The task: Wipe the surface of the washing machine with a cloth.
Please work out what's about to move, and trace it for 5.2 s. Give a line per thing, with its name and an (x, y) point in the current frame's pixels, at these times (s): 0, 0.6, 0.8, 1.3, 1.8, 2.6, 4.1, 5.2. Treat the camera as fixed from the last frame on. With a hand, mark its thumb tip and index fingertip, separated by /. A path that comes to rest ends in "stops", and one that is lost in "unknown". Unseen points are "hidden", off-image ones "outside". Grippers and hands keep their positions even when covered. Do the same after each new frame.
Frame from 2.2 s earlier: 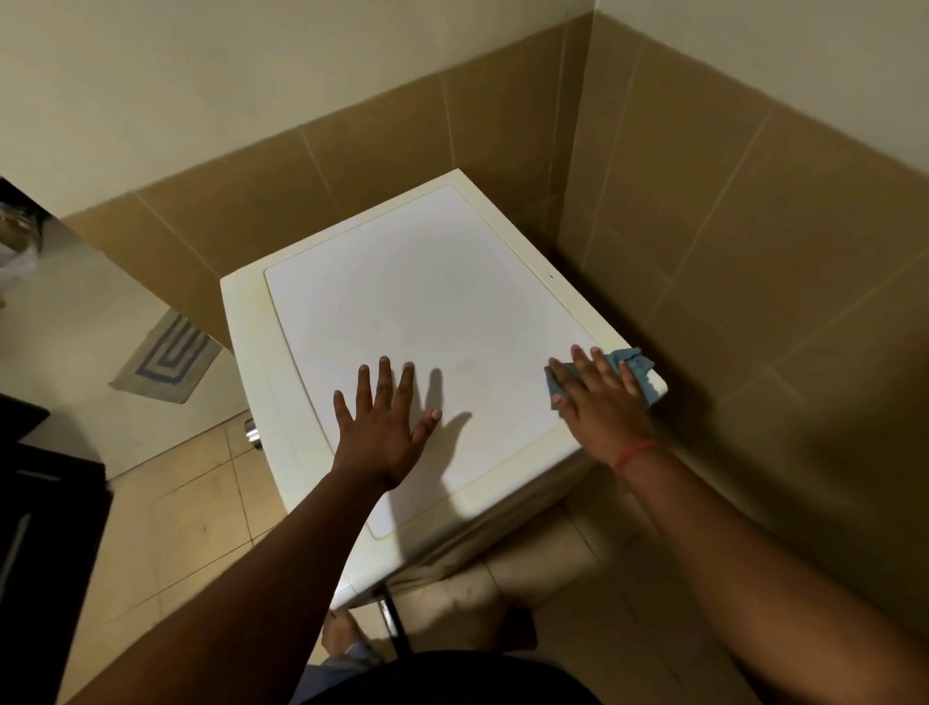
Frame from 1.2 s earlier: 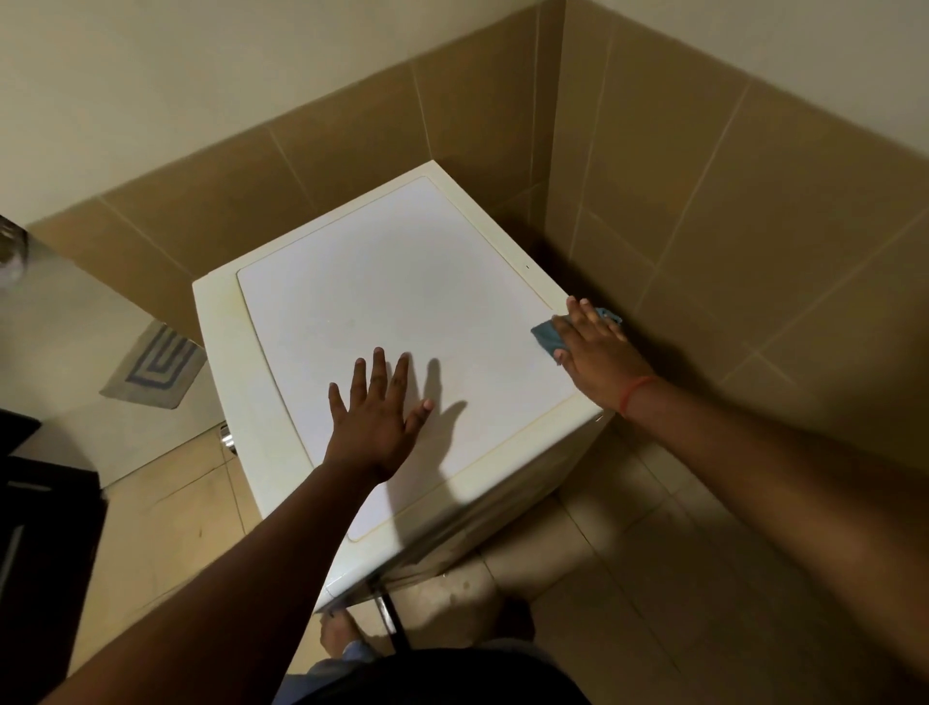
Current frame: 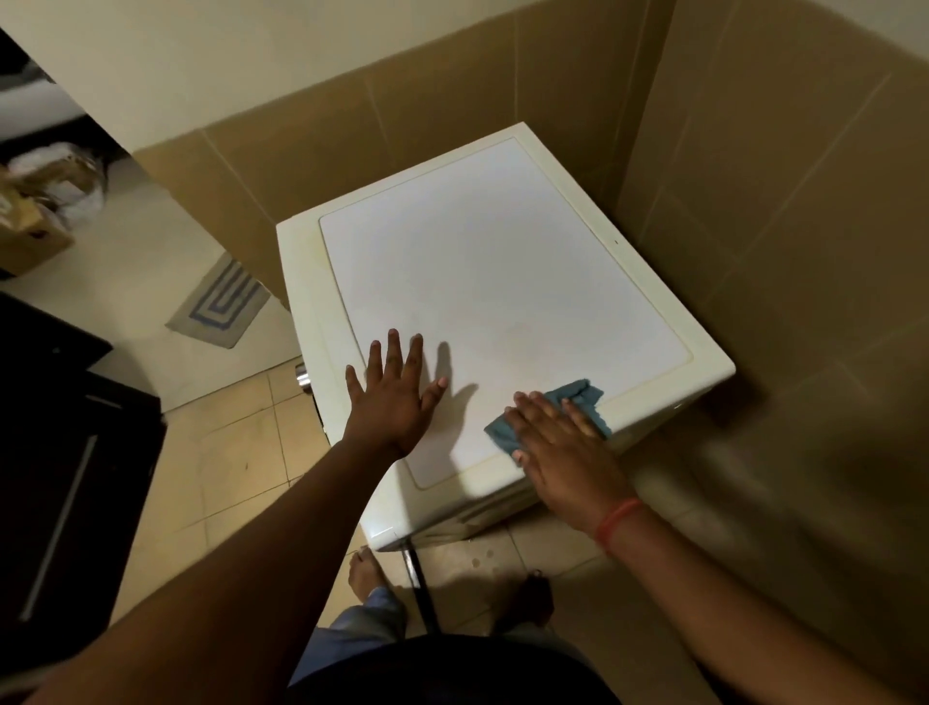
blue cleaning cloth: (547, 417) (422, 494) (390, 446) (363, 409) (353, 389) (407, 377) (546, 325) (603, 279)
left hand: (441, 377)/(415, 335) (355, 394)/(324, 359) (328, 400)/(298, 370) (287, 396)/(260, 368) (286, 383)/(266, 356) (307, 384)/(279, 362) (405, 337)/(375, 309) (415, 330)/(387, 300)
right hand: (522, 450)/(516, 410) (401, 548)/(383, 495) (357, 490)/(348, 455) (330, 444)/(328, 405) (322, 415)/(323, 376) (406, 409)/(379, 378) (538, 359)/(519, 331) (590, 302)/(581, 272)

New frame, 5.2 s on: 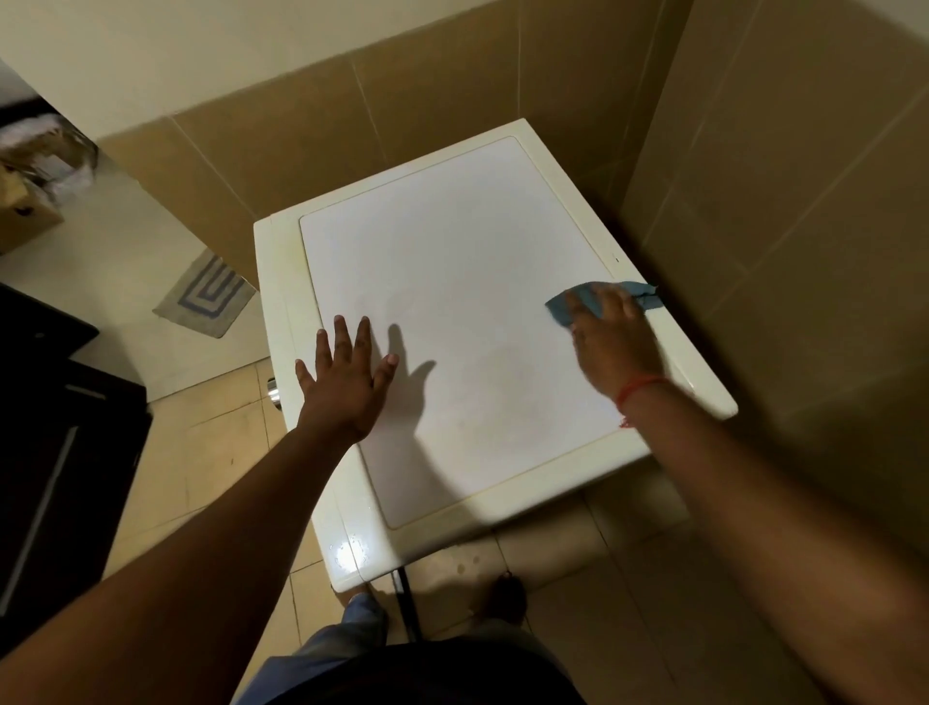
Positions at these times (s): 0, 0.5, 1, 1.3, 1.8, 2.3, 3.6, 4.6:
blue cleaning cloth: (599, 302) (585, 309) (587, 293) (575, 292) (596, 343) (492, 410) (300, 322) (312, 378)
left hand: (392, 355)/(363, 319) (395, 355)/(366, 319) (396, 356)/(367, 321) (395, 355)/(368, 318) (355, 358)/(323, 324) (372, 362)/(343, 328) (231, 345)/(216, 320) (255, 343)/(238, 320)
right hand: (585, 327)/(577, 293) (571, 334)/(559, 303) (577, 326)/(567, 291) (571, 325)/(554, 292) (587, 374)/(573, 338) (481, 444)/(462, 412) (293, 348)/(276, 319) (311, 419)/(282, 385)

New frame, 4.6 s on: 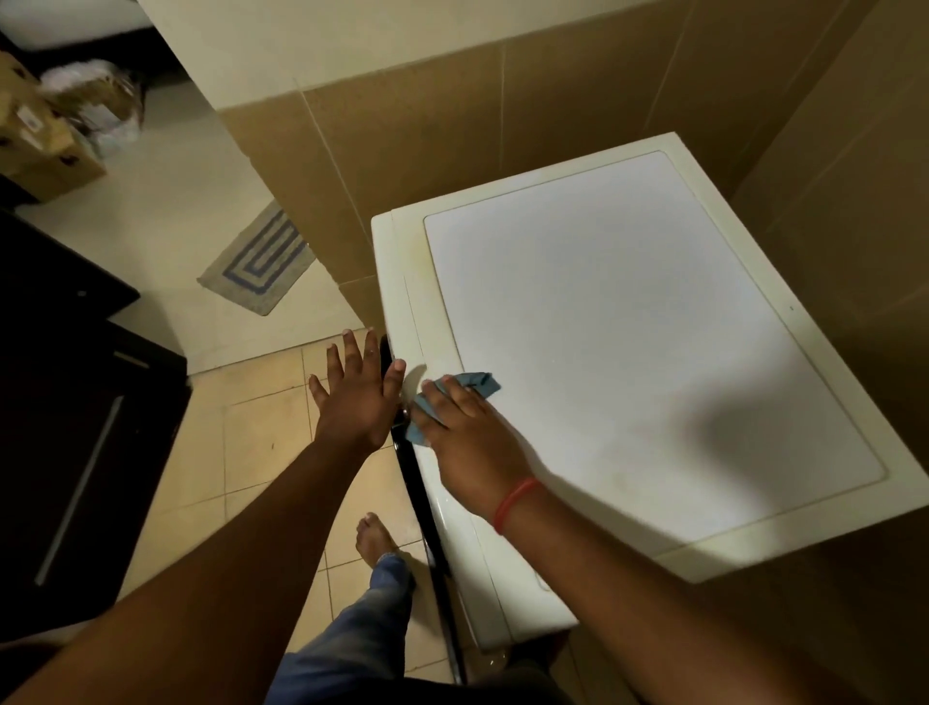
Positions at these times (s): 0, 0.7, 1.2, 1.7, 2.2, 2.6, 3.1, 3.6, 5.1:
blue cleaning cloth: (449, 404) (590, 374) (532, 342) (536, 300) (544, 345) (471, 425) (494, 508) (499, 486) (528, 380)
left hand: (396, 361)/(369, 329) (393, 351)/(364, 323) (449, 354)/(419, 318) (418, 353)/(386, 319) (424, 359)/(394, 324) (398, 356)/(368, 333) (395, 364)/(363, 337) (417, 353)/(386, 322) (427, 341)/(394, 304)
right hand: (446, 450)/(416, 408) (586, 409)/(567, 366) (533, 368)/(513, 345) (540, 329)/(517, 290) (545, 379)/(522, 337) (475, 465)/(438, 424) (487, 562)/(453, 530) (489, 523)/(460, 478) (518, 414)/(501, 370)

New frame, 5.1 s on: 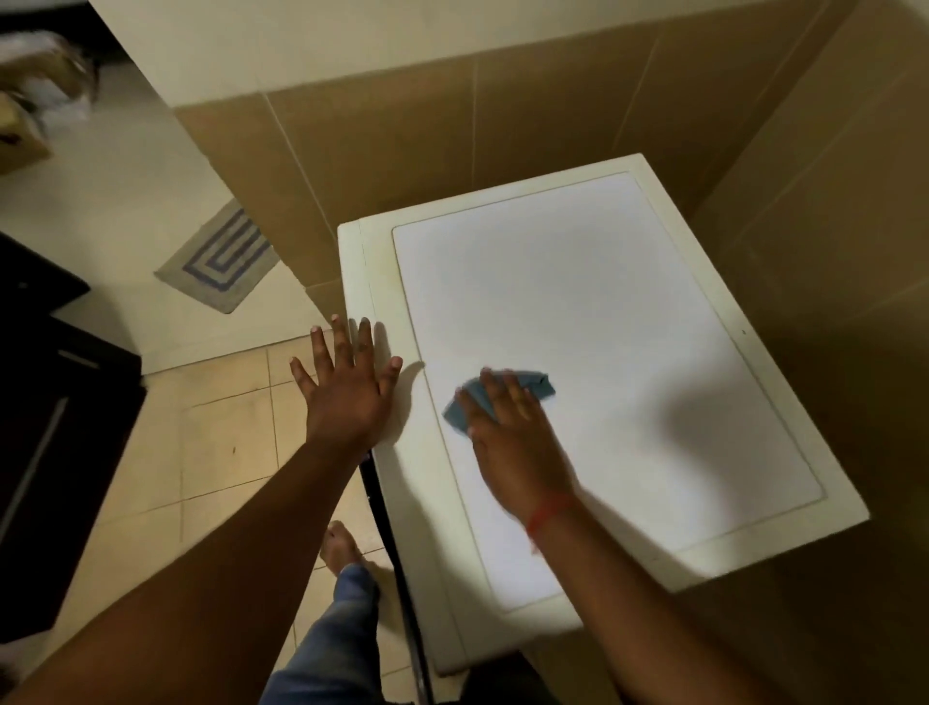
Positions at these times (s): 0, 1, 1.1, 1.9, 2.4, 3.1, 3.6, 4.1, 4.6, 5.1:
blue cleaning cloth: (495, 398) (530, 409) (521, 478) (516, 496) (560, 432) (568, 348) (501, 336) (485, 338) (643, 322) (619, 371)
left hand: (393, 359)/(359, 319) (404, 377)/(360, 344) (393, 377)/(349, 346) (360, 413)/(318, 382) (406, 398)/(368, 363) (436, 377)/(397, 342) (431, 361)/(391, 328) (431, 358)/(393, 326) (415, 362)/(376, 326) (454, 364)/(417, 325)
right hand: (484, 433)/(468, 389) (535, 445)/(503, 412) (529, 521)/(491, 495) (528, 540)/(484, 507) (560, 465)/(529, 436) (554, 380)/(537, 346) (508, 361)/(477, 344) (487, 368)/(452, 351) (630, 350)/(616, 314) (629, 396)/(595, 375)

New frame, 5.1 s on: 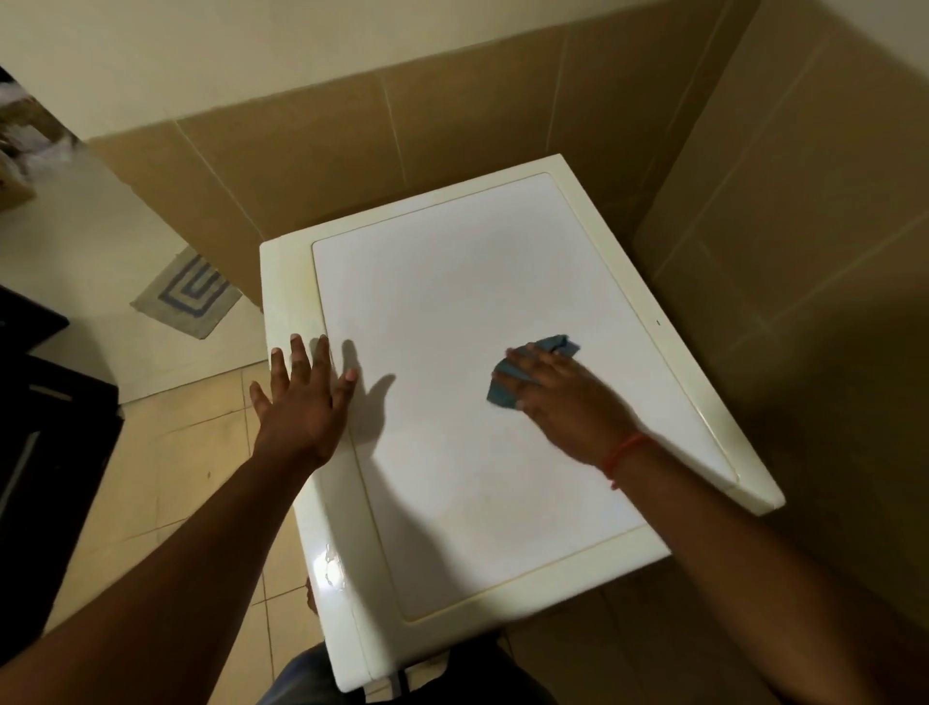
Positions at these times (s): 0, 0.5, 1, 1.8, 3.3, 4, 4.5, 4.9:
blue cleaning cloth: (528, 369) (567, 316) (605, 288) (367, 365) (286, 275) (359, 253) (413, 214) (495, 218)
left hand: (350, 372)/(320, 335) (353, 377)/(322, 341) (299, 377)/(270, 344) (263, 338)/(265, 300) (230, 227)/(254, 203) (285, 205)/(305, 182) (354, 193)/(375, 176) (394, 181)/(423, 168)
right hand: (538, 394)/(506, 375) (564, 348)/(540, 322) (590, 305)/(590, 272) (361, 383)/(342, 370) (265, 293)/(272, 260) (345, 267)/(348, 244) (391, 228)/(398, 200) (474, 222)/(490, 199)

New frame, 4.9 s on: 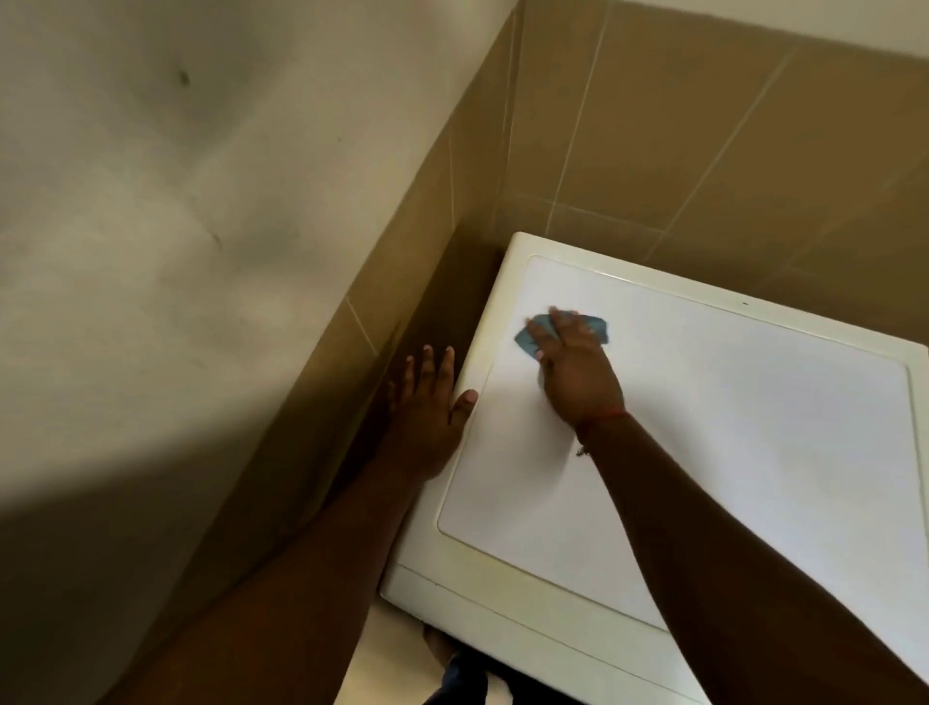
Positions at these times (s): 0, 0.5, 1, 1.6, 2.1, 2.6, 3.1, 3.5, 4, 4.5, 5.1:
blue cleaning cloth: (559, 333) (532, 279) (528, 250) (683, 296) (710, 338) (596, 327) (637, 396) (610, 441) (550, 420) (658, 543) (622, 624)
left hand: (472, 389)/(446, 347) (483, 368)/(454, 326) (480, 362)/(452, 321) (494, 359)/(466, 314) (547, 378)/(519, 325) (559, 388)/(530, 333) (567, 391)/(526, 336) (619, 423)/(575, 360) (537, 496)/(487, 428) (566, 541)/(511, 470) (727, 541)/(676, 451)
right hand: (540, 352)/(532, 320) (530, 297)/(509, 263) (519, 267)/(500, 235) (657, 313)/(660, 286) (683, 353)/(681, 327) (592, 348)/(570, 313) (612, 418)/(599, 385) (585, 466)/(562, 442) (536, 447)/(509, 418) (644, 585)/(622, 535) (600, 673)/(586, 610)

